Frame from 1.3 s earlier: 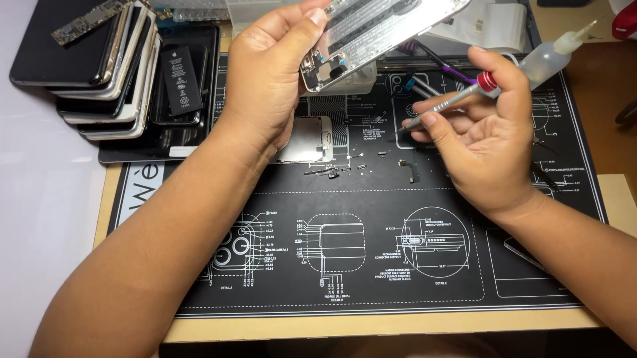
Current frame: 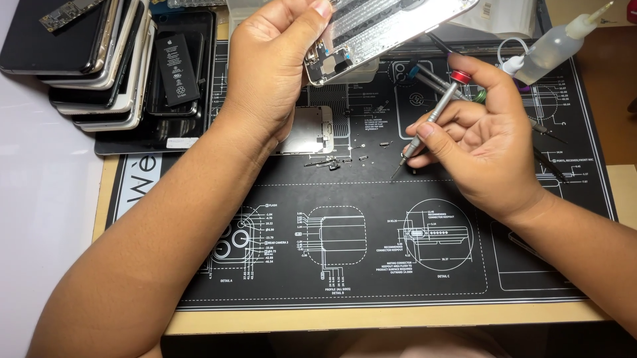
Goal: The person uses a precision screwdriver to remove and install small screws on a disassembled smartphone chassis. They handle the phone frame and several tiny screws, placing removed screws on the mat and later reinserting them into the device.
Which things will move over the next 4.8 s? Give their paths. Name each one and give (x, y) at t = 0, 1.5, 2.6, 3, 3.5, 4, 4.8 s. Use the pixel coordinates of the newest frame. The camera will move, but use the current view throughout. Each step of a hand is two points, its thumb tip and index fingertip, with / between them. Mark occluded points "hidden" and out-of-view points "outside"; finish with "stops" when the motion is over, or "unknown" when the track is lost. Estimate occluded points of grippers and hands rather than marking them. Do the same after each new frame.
silver smartphone chassis: (386, 25) (394, 28) (409, 92) (410, 151) (384, 227) stops
silver precision screwdriver with red cap: (431, 121) (432, 115) (518, 242) (478, 208) (442, 249) (437, 229) (425, 225)
left hand: (327, 4)/(331, 20) (331, 9)/outside (363, 66)/(372, 69) (390, 106)/(387, 121) (369, 179)/(365, 190) (370, 179)/(361, 190) (372, 179)/(354, 189)
right hand: (421, 130)/(452, 61) (427, 123)/(454, 57) (494, 247)/(497, 209) (469, 225)/(524, 273) (489, 311)/(453, 252) (454, 242)/(470, 259) (455, 249)/(458, 258)

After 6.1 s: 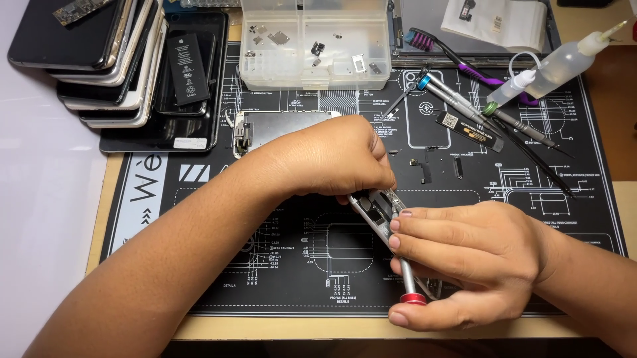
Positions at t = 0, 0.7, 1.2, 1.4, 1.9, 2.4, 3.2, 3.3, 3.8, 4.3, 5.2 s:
left hand: (386, 186)/(379, 197) (385, 186)/(380, 197) (383, 183)/(379, 197) (383, 183)/(377, 197) (380, 181)/(378, 196) (383, 182)/(378, 193) (389, 179)/(366, 188) (391, 178)/(366, 187) (397, 164)/(390, 194) (392, 170)/(366, 180) (394, 176)/(383, 192)
right hand: (398, 273)/(391, 311) (401, 277)/(385, 308) (403, 267)/(402, 303) (420, 276)/(409, 301) (401, 272)/(398, 301) (410, 299)/(389, 312) (428, 314)/(401, 320) (424, 324)/(396, 323) (418, 324)/(391, 324) (411, 319)/(394, 316) (423, 319)/(404, 314)

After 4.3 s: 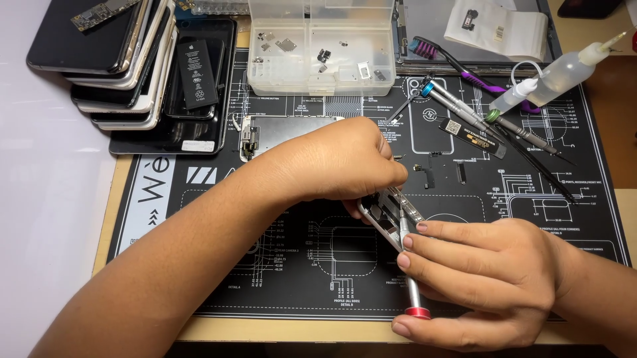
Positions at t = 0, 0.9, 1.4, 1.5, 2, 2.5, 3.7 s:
left hand: (397, 175)/(372, 184) (398, 181)/(388, 197) (396, 183)/(383, 196) (393, 184)/(383, 196) (390, 186)/(381, 203) (388, 186)/(382, 203) (394, 188)/(382, 208)
right hand: (415, 323)/(399, 319) (427, 322)/(408, 317) (404, 281)/(398, 313) (399, 285)/(395, 314) (407, 289)/(401, 316) (400, 282)/(397, 315) (403, 278)/(400, 314)

